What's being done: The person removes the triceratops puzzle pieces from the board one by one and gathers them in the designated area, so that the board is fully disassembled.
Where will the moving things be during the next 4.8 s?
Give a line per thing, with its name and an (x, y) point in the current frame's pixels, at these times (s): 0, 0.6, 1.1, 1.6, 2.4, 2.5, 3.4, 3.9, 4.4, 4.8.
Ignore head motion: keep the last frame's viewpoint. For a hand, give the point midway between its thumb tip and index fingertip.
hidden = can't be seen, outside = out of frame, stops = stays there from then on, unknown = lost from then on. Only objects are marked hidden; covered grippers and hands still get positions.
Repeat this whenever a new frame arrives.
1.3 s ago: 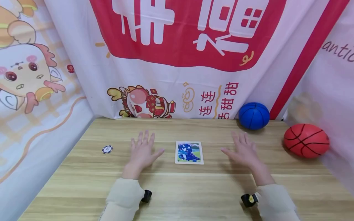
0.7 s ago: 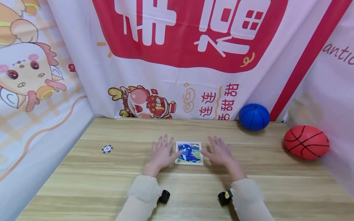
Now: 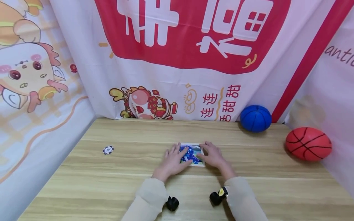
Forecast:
sky and mountain puzzle piece: (197, 148) (197, 148) (197, 148) (197, 148) (196, 147) (196, 148) (197, 146) (212, 142) (232, 142) (246, 145)
right hand: (196, 149) (196, 149) (196, 149) (195, 148) (196, 147) (196, 147) (196, 145) (210, 140) (230, 141) (244, 143)

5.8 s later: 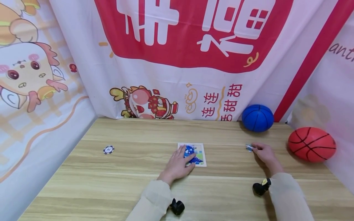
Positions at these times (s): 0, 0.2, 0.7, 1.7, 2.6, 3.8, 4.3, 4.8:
right hand: (250, 146) (250, 146) (250, 146) (240, 140) (197, 144) (192, 148) stops

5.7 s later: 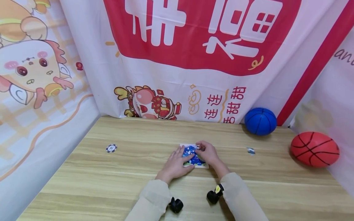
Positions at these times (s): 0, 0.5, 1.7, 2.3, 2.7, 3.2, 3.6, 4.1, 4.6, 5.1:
dark blue and white puzzle piece: (193, 148) (194, 148) (231, 141) (239, 147) (238, 148) stops
right hand: (193, 147) (193, 147) (231, 142) (239, 147) (237, 148) (237, 148) (237, 148) (237, 145) (226, 141) (204, 142)

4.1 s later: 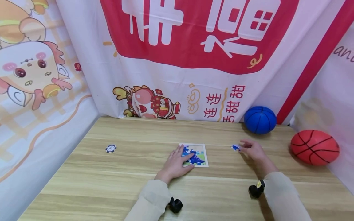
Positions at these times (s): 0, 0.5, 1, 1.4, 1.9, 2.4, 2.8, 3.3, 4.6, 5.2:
blue corner puzzle piece: (185, 149) (185, 149) (185, 149) (185, 149) (185, 149) (185, 148) (185, 148) (185, 148) (188, 146) (208, 140)
right hand: (237, 144) (226, 140) (203, 142) (193, 145) (187, 148) (185, 149) (185, 150) (185, 149) (188, 143) (208, 139)

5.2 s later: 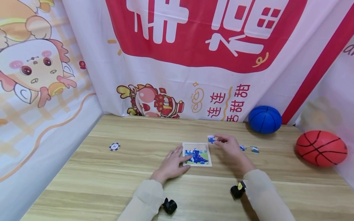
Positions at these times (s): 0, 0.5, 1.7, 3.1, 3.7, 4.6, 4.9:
blue corner puzzle piece: (212, 139) (228, 141) (226, 146) hidden (225, 146) stops
right hand: (212, 138) (227, 140) (226, 144) (213, 146) (203, 154) stops

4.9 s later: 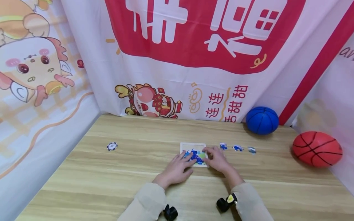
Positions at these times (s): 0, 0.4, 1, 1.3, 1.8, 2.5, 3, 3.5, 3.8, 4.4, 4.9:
green and light blue puzzle piece: (202, 155) (202, 155) (202, 154) (202, 154) (202, 154) (206, 151) (221, 151) (244, 154) (256, 156) (257, 160) (256, 161)
right hand: (200, 154) (199, 154) (200, 154) (200, 153) (200, 152) (204, 151) (220, 151) (244, 153) (255, 155) (257, 159) (255, 161)

